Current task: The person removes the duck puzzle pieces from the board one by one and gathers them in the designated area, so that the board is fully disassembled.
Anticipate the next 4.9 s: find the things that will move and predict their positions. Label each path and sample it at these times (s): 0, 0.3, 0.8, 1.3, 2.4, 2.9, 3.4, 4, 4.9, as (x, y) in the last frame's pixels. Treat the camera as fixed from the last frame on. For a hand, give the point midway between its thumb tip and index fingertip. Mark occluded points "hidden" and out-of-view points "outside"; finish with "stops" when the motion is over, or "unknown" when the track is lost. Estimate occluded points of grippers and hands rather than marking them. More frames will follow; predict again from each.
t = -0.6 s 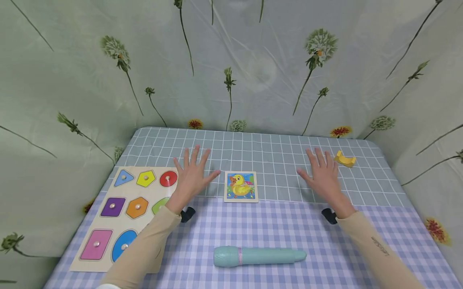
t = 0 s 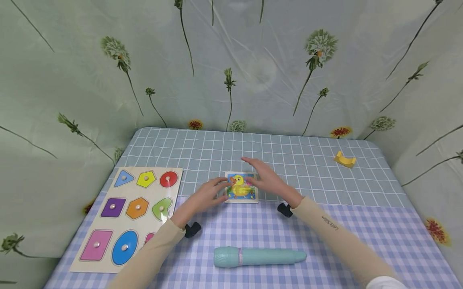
blue puzzle piece with orange duck beak: (231, 178) (231, 178) (232, 179) (233, 180) (271, 171) stops
puzzle piece with yellow duck head: (240, 178) (240, 178) (240, 178) (240, 178) (240, 178) (240, 178) (240, 178) (241, 178) (279, 171)
left hand: (228, 191) (229, 197) (231, 198) (232, 198) (234, 197) (238, 199) stops
right hand: (241, 169) (228, 175) (231, 179) (231, 178) (270, 169) (268, 171) (247, 175) (237, 179) (281, 169)

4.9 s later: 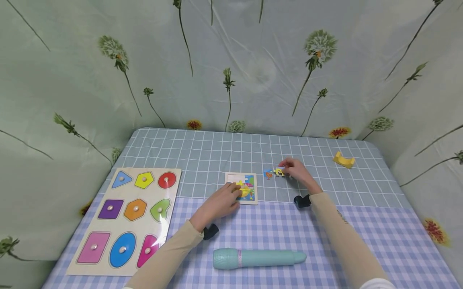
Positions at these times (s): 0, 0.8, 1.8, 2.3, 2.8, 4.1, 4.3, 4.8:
blue sky corner puzzle piece: (250, 179) (250, 179) (251, 177) (291, 171) (289, 174) stops
pink and yellow duck tail puzzle piece: (250, 187) (250, 187) (250, 187) (250, 187) (250, 187) (251, 185) (250, 185) (272, 183)
right hand: (281, 169) (257, 175) (249, 176) (290, 169) (289, 173) (250, 186) (250, 186) (272, 180)

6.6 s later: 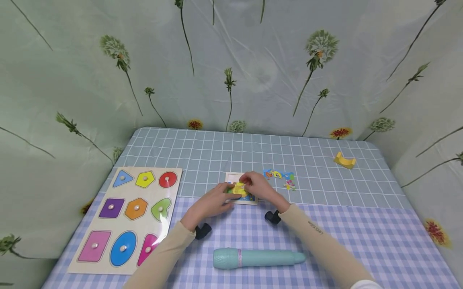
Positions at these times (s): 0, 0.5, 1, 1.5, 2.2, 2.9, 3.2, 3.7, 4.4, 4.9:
yellow duck body puzzle piece: (240, 187) (246, 183) (280, 185) stops
blue-green puzzle piece with duck chest: (231, 189) (231, 189) (231, 189) (231, 189) (231, 189) (241, 184) (263, 181) (268, 184) hidden hidden
right hand: (241, 184) (246, 180) (281, 180) (280, 181) (237, 186) (241, 181) (262, 179) (267, 181) (252, 190) (248, 194)

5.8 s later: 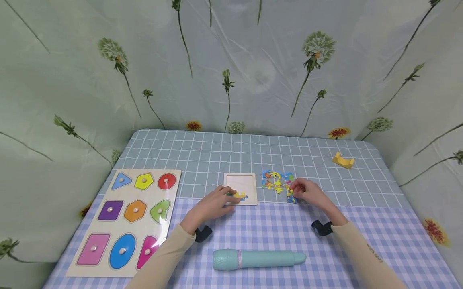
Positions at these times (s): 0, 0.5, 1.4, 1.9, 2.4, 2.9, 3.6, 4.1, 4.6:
yellow and blue duck belly puzzle piece: (241, 197) (241, 197) (239, 196) (241, 195) (275, 195) (278, 197) stops
left hand: (235, 206) (234, 204) (227, 207) (226, 207) (226, 207) (226, 207) (226, 207) (222, 210) (222, 211)
right hand: (291, 193) (291, 194) (240, 196) (242, 194) (275, 193) (279, 195) (266, 193) (232, 194) (230, 194)

